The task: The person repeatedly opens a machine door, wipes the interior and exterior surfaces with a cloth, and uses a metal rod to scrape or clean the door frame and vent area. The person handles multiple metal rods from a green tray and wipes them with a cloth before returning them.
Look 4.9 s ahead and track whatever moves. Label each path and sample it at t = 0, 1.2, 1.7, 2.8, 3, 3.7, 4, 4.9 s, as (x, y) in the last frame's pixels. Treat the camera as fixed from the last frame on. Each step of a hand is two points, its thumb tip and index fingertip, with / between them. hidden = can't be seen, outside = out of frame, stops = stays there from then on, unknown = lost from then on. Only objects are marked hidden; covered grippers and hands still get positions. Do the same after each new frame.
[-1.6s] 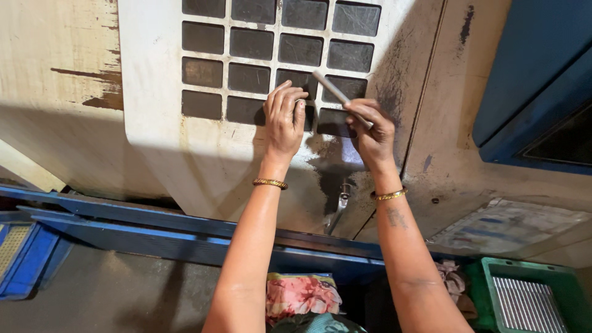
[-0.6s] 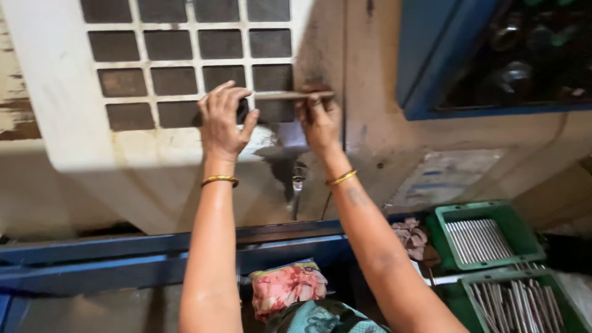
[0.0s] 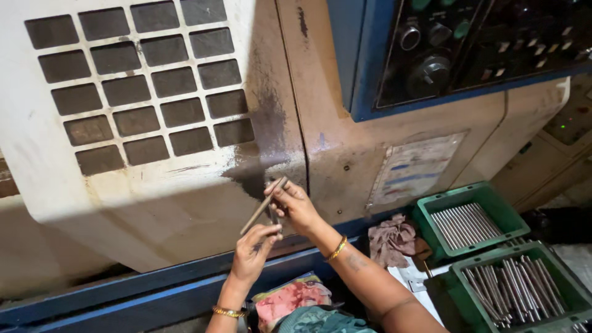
dull steel rod: (264, 205) (307, 193) (302, 119) (307, 113) (310, 111) (309, 118) (310, 119) (318, 125)
left hand: (274, 238)/(276, 229) (258, 216)/(259, 199) (286, 196)/(289, 163) (285, 188)/(297, 165) (281, 189)/(294, 165) (279, 194)/(292, 169) (284, 162)/(288, 148) (222, 104)/(196, 73)
right hand: (276, 188)/(270, 191) (307, 185)/(287, 190) (287, 123)/(290, 107) (294, 120)/(295, 103) (297, 115)/(299, 101) (297, 123)/(300, 108) (298, 124)/(302, 108) (301, 128)/(310, 114)

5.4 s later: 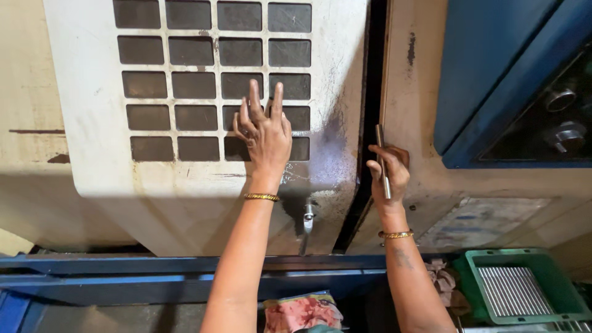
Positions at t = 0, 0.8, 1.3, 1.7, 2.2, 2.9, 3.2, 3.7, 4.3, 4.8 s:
dull steel rod: (383, 162) (389, 164) (387, 164) (388, 164) (388, 163) (391, 164) (388, 168) (357, 203) (350, 236) (317, 258)
left hand: (281, 115)/(280, 86) (283, 114)/(256, 87) (279, 120)/(281, 91) (283, 114)/(263, 87) (296, 113)/(279, 87) (286, 113)/(262, 85) (291, 120)/(277, 95) (321, 222)/(321, 198) (330, 253)/(333, 251) (306, 252)/(312, 246)
right hand: (365, 161)/(374, 146) (376, 165)/(379, 149) (375, 165)/(377, 149) (378, 166)/(379, 150) (378, 163)/(379, 148) (383, 165)/(382, 149) (385, 163)/(379, 151) (377, 194)/(346, 198) (357, 210)/(345, 234) (316, 264)/(307, 249)

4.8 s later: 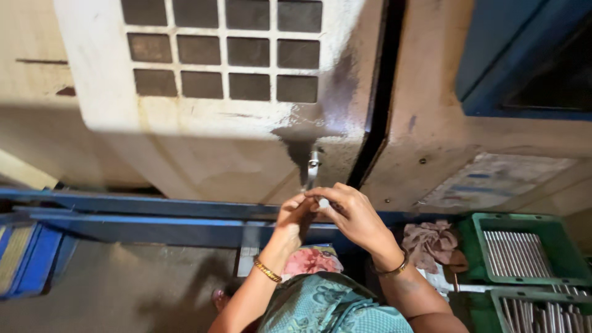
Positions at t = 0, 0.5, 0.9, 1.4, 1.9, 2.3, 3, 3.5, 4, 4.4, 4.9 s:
white sliding machine door with grid window: (222, 15) (222, 15) (222, 15) (222, 15) (222, 15) (221, 19) (128, 13) (69, 12) (60, 6) stops
dull steel rod: (321, 203) (314, 198) (342, 181) (390, 140) (416, 105) (412, 106) (415, 103) (417, 100) (361, 97) (282, 100) (276, 94)
shiny machined steel rod: hidden hidden hidden hidden hidden hidden hidden (254, 80) (254, 80) (254, 80) (269, 83)
left hand: (311, 200)/(318, 195) (308, 202)/(312, 204) (311, 198)/(314, 200) (314, 149)/(320, 139) (328, 145)/(331, 121) (316, 167)/(328, 142) (237, 167)/(247, 135) (195, 158)/(201, 132) (209, 82)/(202, 57) (220, 62)/(195, 23) (216, 63)/(192, 26)
right hand: (319, 206)/(311, 192) (311, 204)/(309, 195) (332, 185)/(328, 186) (371, 141)/(363, 132) (382, 111)/(395, 90) (385, 112)/(395, 93) (396, 104)/(403, 87) (409, 105)/(408, 86) (379, 91)/(355, 74) (284, 75)/(278, 71) (295, 75)/(285, 73)

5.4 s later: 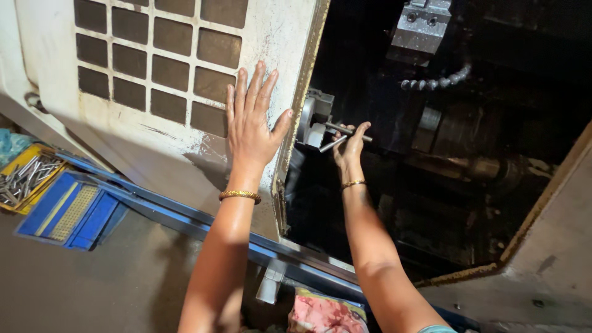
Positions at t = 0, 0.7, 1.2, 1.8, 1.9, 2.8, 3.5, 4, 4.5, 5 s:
white sliding machine door with grid window: (151, 32) (151, 32) (151, 32) (151, 32) (151, 32) (151, 32) (226, 62) (250, 64) (352, 90) (338, 146)
dull steel rod: (349, 131) (332, 127) (333, 129) (333, 129) (334, 128) (335, 133) (335, 133) hidden hidden hidden
shiny machined steel rod: (335, 143) (326, 142) (327, 144) (326, 144) (327, 143) (487, 296) outside (591, 330) outside outside
left hand: (291, 111)/(275, 70) (292, 112)/(275, 72) (292, 111)/(274, 72) (290, 111)/(274, 72) (290, 112)/(275, 73) (251, 174)/(242, 154) (252, 200)/(243, 201) (311, 228)/(302, 222) (382, 260)/(375, 245) (387, 286)/(378, 256)
right hand: (374, 116)/(349, 122) (311, 132)/(348, 119) (311, 132)/(349, 117) (309, 132)/(350, 116) (309, 133)/(351, 115) (481, 291)/(503, 257) outside outside/(579, 322) outside outside/(441, 324)

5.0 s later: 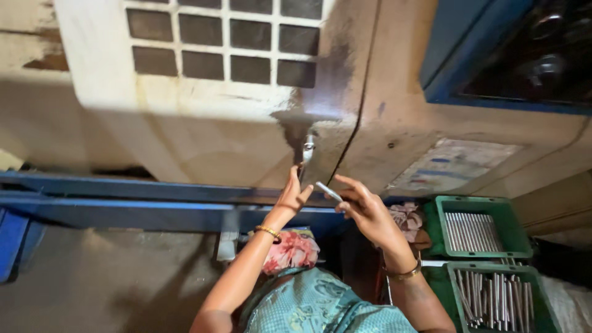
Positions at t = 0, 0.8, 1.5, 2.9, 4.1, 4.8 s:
shiny machined steel rod: (333, 194) (241, 224) (215, 220) (247, 223) (318, 227) (442, 263)
left hand: (311, 187)/(298, 165) (246, 232)/(238, 222) (206, 228)/(207, 212) (245, 234)/(238, 217) (311, 229)/(313, 222) (404, 271)/(408, 265)
right hand: (341, 206)/(338, 179) (252, 228)/(251, 201) (226, 225)/(218, 202) (247, 228)/(242, 216) (310, 230)/(308, 222) (438, 272)/(437, 263)

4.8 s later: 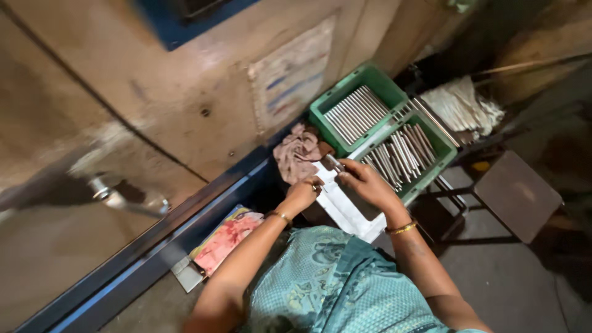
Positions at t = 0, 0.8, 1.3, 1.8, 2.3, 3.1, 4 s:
shiny machined steel rod: (339, 166) (364, 157) (351, 155) (323, 183) (309, 188) (319, 178) (328, 190)
small metal gauge: hidden hidden (331, 171) (310, 189) (302, 192) (303, 188) (314, 188)
left hand: (320, 190)/(322, 181) (340, 182)/(336, 176) (327, 161)/(330, 163) (301, 164)/(308, 176) (291, 167)/(303, 185) (294, 165)/(301, 178) (309, 168)/(318, 181)
right hand: (340, 177)/(336, 168) (365, 164)/(359, 153) (356, 159)/(347, 154) (330, 186)/(322, 181) (316, 189)/(316, 196) (326, 185)/(321, 175) (336, 196)/(330, 194)

